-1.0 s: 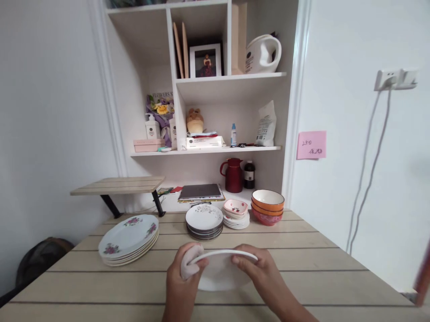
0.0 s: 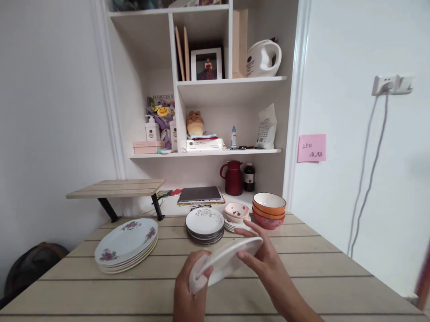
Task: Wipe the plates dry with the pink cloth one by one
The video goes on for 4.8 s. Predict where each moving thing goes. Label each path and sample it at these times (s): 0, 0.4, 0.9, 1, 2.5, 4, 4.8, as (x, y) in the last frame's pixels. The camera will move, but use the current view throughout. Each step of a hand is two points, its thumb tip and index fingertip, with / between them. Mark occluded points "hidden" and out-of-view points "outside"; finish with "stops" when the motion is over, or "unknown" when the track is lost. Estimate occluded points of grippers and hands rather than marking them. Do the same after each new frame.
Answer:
plain white plate: (228, 260) (237, 283) (224, 270) (224, 263) (224, 268) (228, 268) (249, 237)
pink cloth: (198, 275) (219, 286) (189, 256) (192, 271) (190, 267) (197, 267) hidden
left hand: (211, 263)/(209, 257) (216, 287)/(227, 272) (206, 256)/(199, 246) (207, 255)/(203, 249) (206, 256)/(199, 247) (210, 264)/(204, 252) unknown
right hand: (242, 251)/(246, 224) (241, 282)/(229, 277) (240, 253)/(235, 250) (244, 245)/(236, 241) (240, 253)/(234, 254) (242, 257)/(241, 262) (263, 234)/(259, 232)

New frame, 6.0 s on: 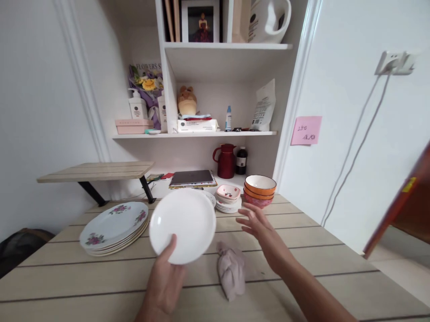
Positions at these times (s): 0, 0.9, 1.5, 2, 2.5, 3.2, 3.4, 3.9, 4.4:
plain white plate: (183, 225) (218, 258) (215, 261) (221, 266) stops
pink cloth: (231, 269) (231, 226) (216, 242) (209, 245) (234, 261) (233, 247) (231, 274) (219, 232) (226, 283)
left hand: (179, 236)/(177, 225) (207, 265)/(210, 244) (208, 266)/(210, 245) (211, 259)/(216, 249) (208, 249)/(217, 250) (199, 242)/(216, 246) (199, 242)/(220, 245) (200, 242)/(216, 245) (198, 242)/(220, 246)
right hand: (249, 215)/(240, 209) (239, 238)/(223, 227) (226, 267)/(208, 242) (227, 253)/(208, 233) (246, 268)/(229, 269) (245, 257)/(231, 257) (244, 289)/(225, 289) (228, 242)/(216, 237) (239, 295)/(219, 291)

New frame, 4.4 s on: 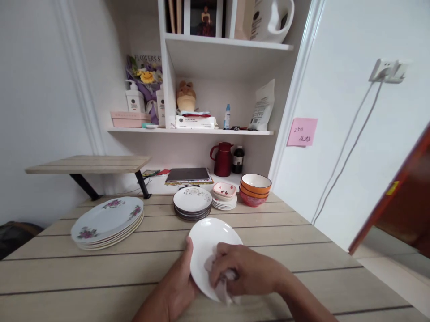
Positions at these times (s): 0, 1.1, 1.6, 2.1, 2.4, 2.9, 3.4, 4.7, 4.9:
pink cloth: (220, 277) (202, 234) (235, 274) (217, 230) (209, 229) (197, 248) (228, 277) (206, 237) (223, 249)
right hand: (233, 289)/(213, 285) (212, 243)/(199, 233) (247, 282)/(234, 279) (222, 237)/(211, 229) (208, 244)/(205, 222) (205, 269)/(196, 261) (244, 294)/(231, 293) (213, 252)/(200, 239) (227, 263)/(218, 250)

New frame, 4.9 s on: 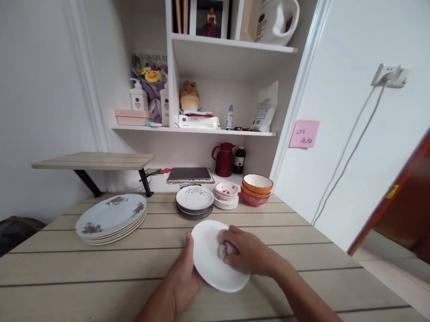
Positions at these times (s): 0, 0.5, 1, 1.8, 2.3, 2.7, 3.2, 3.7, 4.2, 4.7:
pink cloth: (225, 246) (217, 223) (205, 266) (202, 253) (237, 254) (220, 228) (206, 225) (233, 269) (214, 222) (215, 248)
right hand: (229, 260)/(220, 247) (222, 234)/(211, 227) (212, 281)/(196, 257) (210, 262)/(193, 242) (245, 268)/(231, 250) (226, 240)/(216, 230) (211, 244)/(198, 231) (246, 285)/(231, 274) (218, 233)/(207, 220) (225, 253)/(210, 238)

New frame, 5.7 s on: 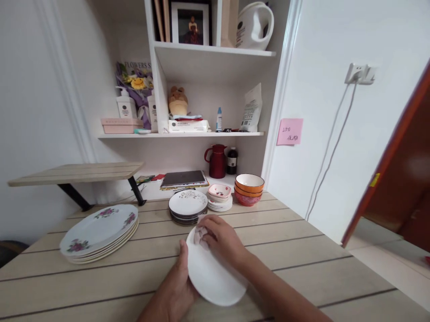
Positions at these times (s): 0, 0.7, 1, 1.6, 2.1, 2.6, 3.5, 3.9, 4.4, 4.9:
pink cloth: (201, 234) (198, 257) (214, 231) (197, 240) (213, 227) (218, 295) (213, 274) (217, 227) (206, 265) (214, 233)
right hand: (210, 237)/(198, 229) (202, 254)/(193, 246) (221, 233)/(211, 228) (203, 243)/(194, 235) (218, 233)/(210, 224) (226, 310)/(207, 297) (221, 287)/(206, 280) (221, 234)/(212, 218) (213, 283)/(203, 276) (218, 239)/(210, 219)

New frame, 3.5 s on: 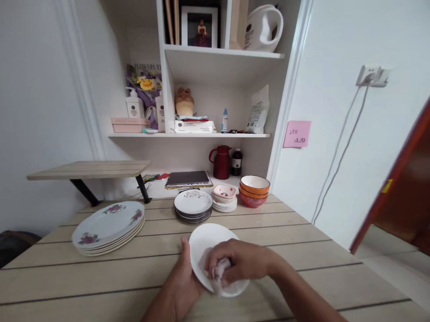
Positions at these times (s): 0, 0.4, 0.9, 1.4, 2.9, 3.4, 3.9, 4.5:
plain white plate: (218, 259) (220, 258) (219, 261) (220, 259) (215, 254) (218, 256) (214, 255) (213, 251)
pink cloth: (218, 272) (222, 227) (211, 263) (218, 232) (201, 260) (224, 232) (207, 259) (215, 227)
left hand: (193, 239)/(214, 239) (195, 239)/(212, 238) (194, 238)/(215, 239) (198, 239)/(213, 239) (190, 237)/(213, 237) (195, 239)/(212, 238) (193, 239)/(212, 236) (188, 237)/(199, 233)
right hand: (226, 285)/(211, 277) (225, 234)/(216, 217) (218, 280)/(208, 273) (223, 238)/(215, 218) (212, 270)/(199, 263) (232, 237)/(220, 229) (220, 279)/(202, 264) (249, 208)/(246, 201)

